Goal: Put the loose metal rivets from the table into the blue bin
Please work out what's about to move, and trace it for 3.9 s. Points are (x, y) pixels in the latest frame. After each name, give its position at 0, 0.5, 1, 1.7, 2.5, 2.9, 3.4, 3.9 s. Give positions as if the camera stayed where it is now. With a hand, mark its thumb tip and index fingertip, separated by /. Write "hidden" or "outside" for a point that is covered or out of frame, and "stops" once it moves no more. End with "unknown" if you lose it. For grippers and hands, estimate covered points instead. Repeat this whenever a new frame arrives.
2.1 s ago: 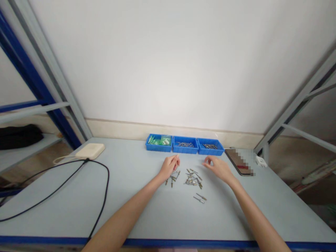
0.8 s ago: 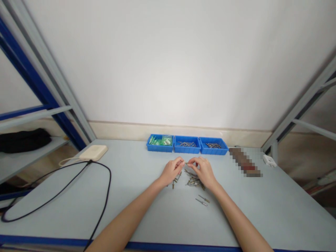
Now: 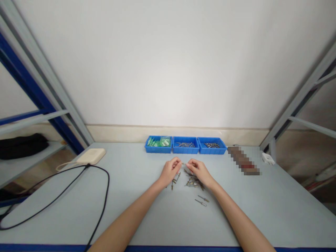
metal rivet: (184, 164) (184, 163) (184, 163) (184, 163) (203, 153) (199, 165) (201, 166) (194, 170)
right hand: (186, 164)/(189, 170) (188, 163)/(189, 169) (187, 163)/(190, 172) (187, 164)/(189, 170) (205, 155)/(206, 162) (202, 163)/(205, 171) (203, 164)/(205, 167) (196, 171)/(196, 172)

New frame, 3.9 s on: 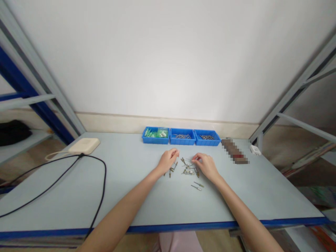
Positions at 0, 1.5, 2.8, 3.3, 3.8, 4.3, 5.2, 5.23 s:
metal rivet: (190, 160) (182, 153) (182, 154) (183, 155) (183, 155) (183, 155) hidden hidden
right hand: (193, 160)/(192, 161) (186, 152)/(188, 160) (186, 152)/(187, 161) (186, 152)/(189, 161) (186, 152)/(189, 161) (186, 154)/(187, 161) (187, 165)/(188, 166) (186, 164)/(188, 165)

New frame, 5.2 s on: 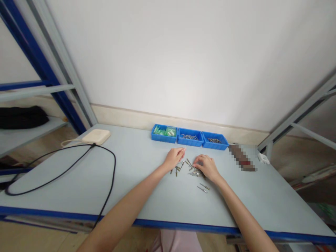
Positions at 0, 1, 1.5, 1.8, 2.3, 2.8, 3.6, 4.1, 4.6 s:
metal rivet: (192, 167) (191, 154) (190, 154) (190, 155) (191, 155) (191, 154) (190, 154) (210, 143) hidden
right hand: (193, 164)/(194, 165) (195, 153)/(193, 157) (194, 153)/(193, 156) (194, 153)/(194, 161) (195, 153)/(195, 161) (195, 153)/(195, 160) (197, 151)/(196, 158) (211, 143)/(212, 148) (191, 159)/(190, 161)

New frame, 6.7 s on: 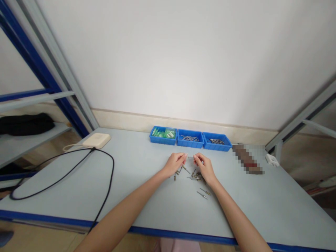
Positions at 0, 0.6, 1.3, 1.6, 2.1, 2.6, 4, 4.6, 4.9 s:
metal rivet: (186, 170) (186, 170) (186, 170) (184, 170) (186, 160) (188, 158) stops
left hand: (187, 155)/(184, 164) (189, 157)/(185, 164) (181, 149)/(182, 161) (183, 151)/(183, 162) (185, 156)/(182, 162) stops
right hand: (194, 156)/(194, 163) (194, 158)/(194, 163) (212, 144)/(216, 144) (185, 170)/(187, 171) (188, 158)/(187, 161) (191, 158)/(190, 160) stops

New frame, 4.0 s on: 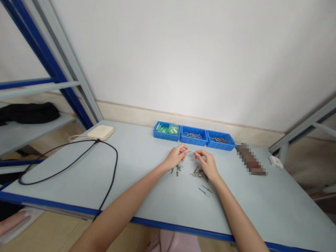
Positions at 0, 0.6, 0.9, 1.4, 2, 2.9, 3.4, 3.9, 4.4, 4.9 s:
metal rivet: hidden hidden hidden (180, 153) (183, 158) (188, 152) (190, 152) (190, 152) (190, 151) (207, 142)
left hand: (189, 150)/(187, 154) (190, 150)/(186, 156) (190, 151)/(187, 156) (178, 138)/(179, 148) (180, 141)/(180, 151) (187, 147)/(184, 153) (189, 149)/(183, 156) (189, 150)/(184, 156) (189, 149)/(184, 155) (185, 145)/(185, 152)
right hand: (196, 153)/(194, 158) (196, 154)/(194, 159) (196, 154)/(195, 159) (220, 137)/(220, 139) (186, 157)/(185, 157) (191, 153)/(190, 159) (195, 150)/(194, 158) (195, 150)/(195, 158) (194, 150)/(195, 159) (208, 139)/(207, 146)

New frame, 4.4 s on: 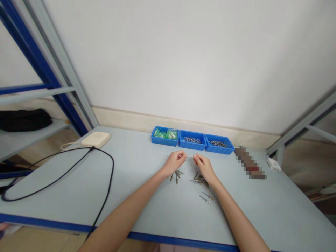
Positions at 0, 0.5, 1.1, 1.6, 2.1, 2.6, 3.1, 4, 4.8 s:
metal rivet: (190, 157) (206, 147) hidden hidden hidden hidden hidden hidden hidden
metal rivet: hidden hidden (202, 175) (193, 158) stops
right hand: (194, 156)/(195, 164) (207, 144)/(206, 151) (205, 174)/(205, 173) (197, 158)/(196, 160) (195, 160)/(194, 162) stops

